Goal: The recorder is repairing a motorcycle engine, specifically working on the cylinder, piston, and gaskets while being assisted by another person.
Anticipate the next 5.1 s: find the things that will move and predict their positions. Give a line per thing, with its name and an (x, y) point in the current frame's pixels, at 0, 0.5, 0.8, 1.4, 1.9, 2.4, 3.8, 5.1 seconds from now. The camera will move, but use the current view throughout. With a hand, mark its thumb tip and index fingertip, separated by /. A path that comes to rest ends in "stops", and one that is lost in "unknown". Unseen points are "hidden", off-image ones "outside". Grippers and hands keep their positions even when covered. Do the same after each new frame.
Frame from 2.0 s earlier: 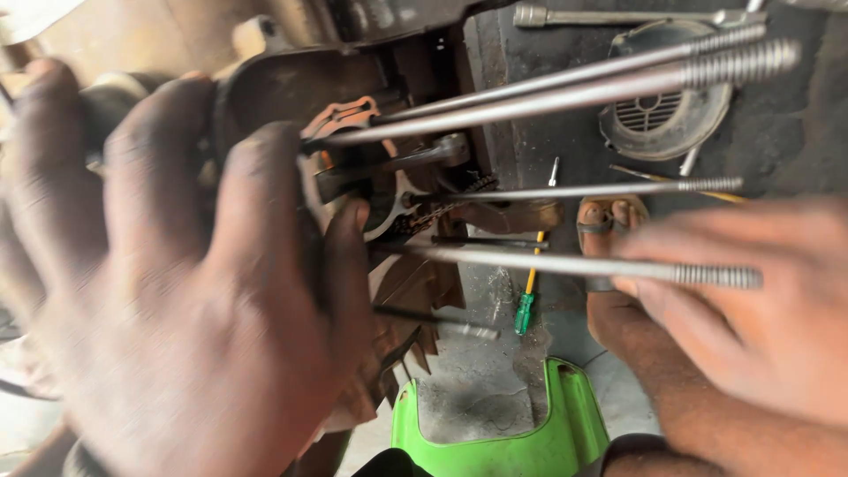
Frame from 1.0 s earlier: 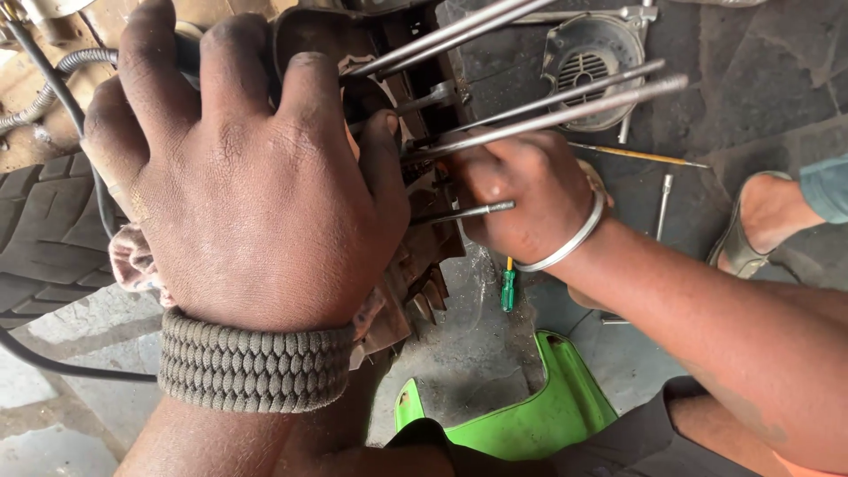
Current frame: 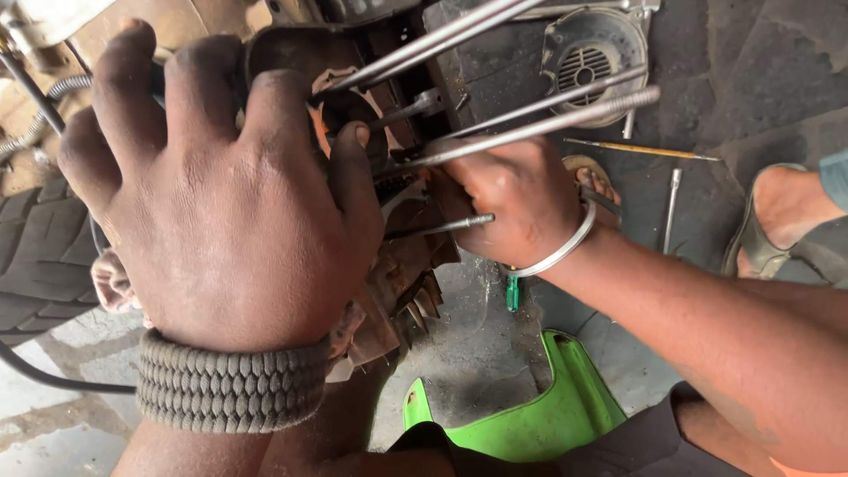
pink cloth rag: (114, 282) (114, 282) (114, 282) (114, 282) (114, 282) (485, 367) (519, 235) (460, 221)
left hand: (325, 160)/(296, 85) (327, 162)/(309, 88) (325, 160)/(317, 91) (323, 160)/(309, 95) (277, 193)/(257, 133) outside/(429, 439) (534, 304)/(501, 283) (519, 302)/(495, 282)
right hand: (432, 197)/(427, 164) (421, 195)/(425, 166) (426, 202)/(426, 156) (422, 203)/(432, 177) (531, 233)/(525, 225) (611, 438)/(573, 389) (565, 205)/(547, 193) (450, 179)/(432, 163)

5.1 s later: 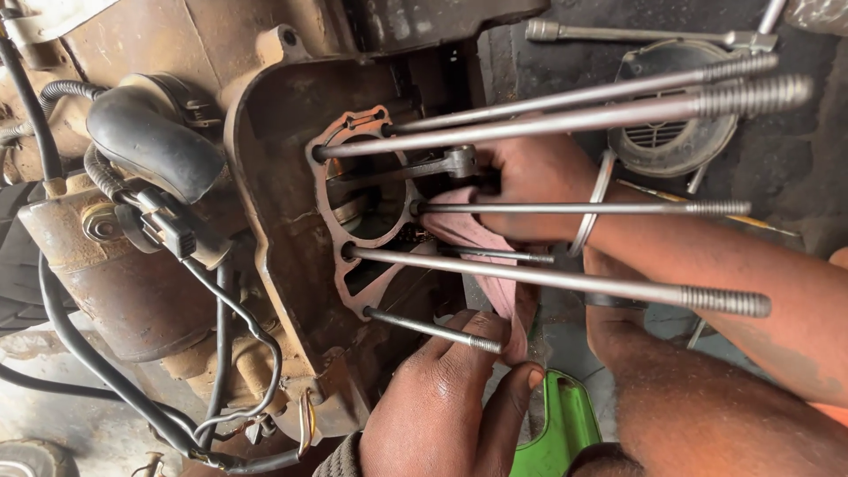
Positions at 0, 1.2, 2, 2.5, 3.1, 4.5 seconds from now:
pink cloth rag: (484, 252) (424, 247) (472, 248) (530, 311) (456, 305) (407, 310)
left hand: (531, 381)/(509, 349) (501, 338)/(495, 327) (513, 354)/(500, 341) (507, 436)/(505, 400) (354, 276)/(285, 219) (307, 250)/(108, 9)
right hand: (482, 199)/(466, 176) (422, 219)/(456, 197) (484, 219)/(487, 211) (585, 306)/(571, 282) (553, 311)/(545, 278) (576, 256)/(563, 221)

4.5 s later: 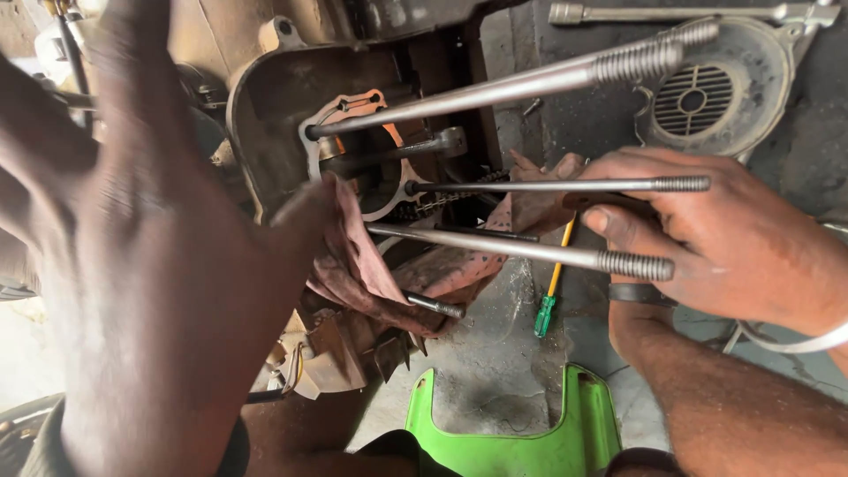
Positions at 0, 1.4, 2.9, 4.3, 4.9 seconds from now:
pink cloth rag: (417, 276) (478, 270) (438, 173) (570, 133) (584, 134)
steel connecting rod: (404, 151) hidden (367, 190) (356, 189) (369, 196)
left hand: (320, 209)/outside (417, 317)/(426, 275) (432, 311)/(403, 272) (441, 304)/(408, 267) (443, 307)/(421, 261)
right hand: (589, 228)/(578, 194) (584, 165)/(567, 161) (458, 196)/(444, 176) (601, 173)/(618, 158) (545, 147)/(515, 116)

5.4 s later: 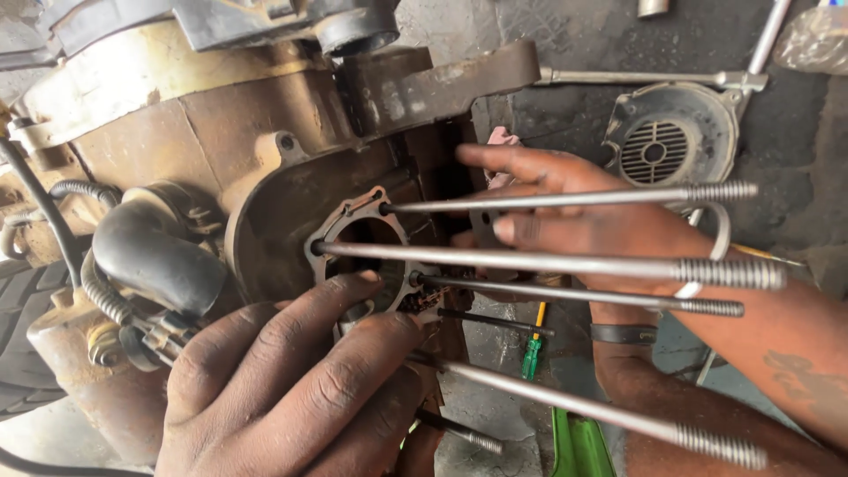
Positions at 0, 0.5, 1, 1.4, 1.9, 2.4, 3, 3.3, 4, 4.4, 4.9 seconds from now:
flat metal scraper blade: (488, 228) (451, 259) (441, 250) (446, 249) (439, 257) (436, 259) (445, 255) (421, 240) (423, 250) (418, 247) (417, 247)
steel connecting rod: (355, 315) (364, 326) (381, 330) (371, 330) (355, 317) (360, 314) hidden hidden hidden hidden hidden
left hand: (442, 422)/(416, 390) (408, 368)/(414, 344) (394, 368)/(412, 347) (406, 358)/(417, 335) (419, 403)/(413, 386) (427, 405)/(432, 376) (466, 422)/(439, 379) (459, 436)/(431, 396) (452, 427)/(440, 388) (461, 418)/(444, 382) (450, 420)/(439, 382)
right hand: (492, 234)/(459, 170) (469, 260)/(465, 252) (452, 263)/(460, 264) (457, 261)/(466, 263) (453, 268)/(456, 250) (449, 269)/(451, 248) (438, 254)/(440, 244) (435, 253)/(432, 227) (435, 254)/(430, 248) (429, 255)/(429, 249) (428, 243)/(431, 238)

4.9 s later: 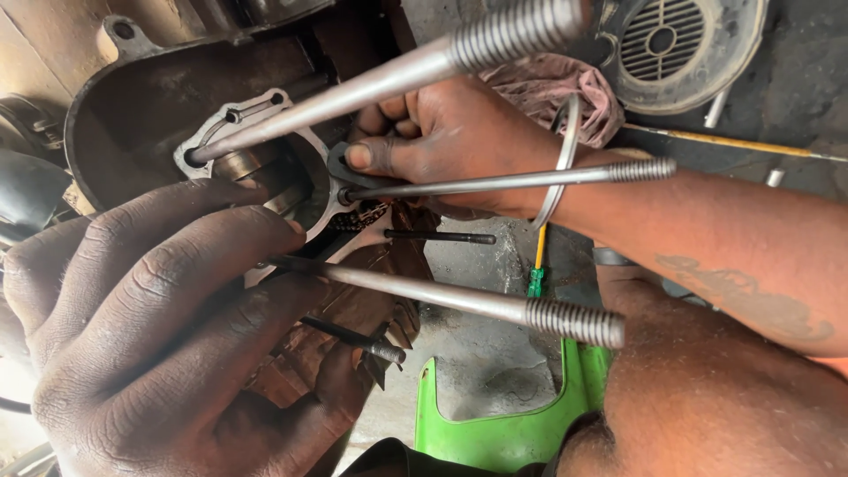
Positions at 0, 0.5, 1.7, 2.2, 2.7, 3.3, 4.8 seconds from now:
pink cloth rag: (556, 93) (556, 93) (556, 93) (556, 93) (556, 93) (556, 93) (550, 142)
flat metal scraper blade: (342, 162) (355, 139) (339, 139) hidden hidden hidden hidden
left hand: (340, 329)/(309, 284) (327, 331)/(300, 283) (329, 340)/(293, 288) (333, 359)/(299, 300) unknown
right hand: (351, 156)/(360, 153) (368, 130)/(360, 105) (359, 137)/(357, 104) (472, 84)/(468, 68) (584, 146)/(577, 123) (609, 150)/(608, 140) (634, 284)/(621, 282)

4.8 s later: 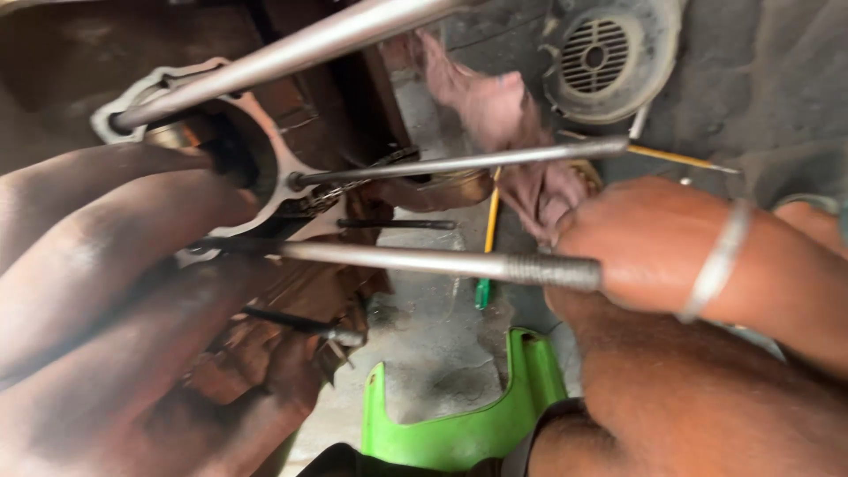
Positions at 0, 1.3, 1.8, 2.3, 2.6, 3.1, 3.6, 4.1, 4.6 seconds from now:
pink cloth rag: (510, 133) (554, 82) stops
flat metal scraper blade: hidden (311, 104) (302, 105) (298, 107) (300, 113) (296, 114) (300, 129) (330, 127) (332, 134)
left hand: (308, 347)/(276, 265) (321, 328)/(279, 279) (328, 334)/(287, 281) (324, 339)/(290, 272) (327, 341)/(288, 266) (327, 350)/(283, 283) (319, 341)/(277, 276) (323, 340)/(275, 272) (317, 338)/(275, 268)
right hand: (589, 270)/(577, 268) (321, 110)/(307, 77) (313, 107)/(307, 86) (314, 111)/(311, 90) (318, 113)/(309, 90) (319, 113)/(309, 95) (325, 137)/(311, 109) (359, 118)/(325, 112) (343, 130)/(313, 118)

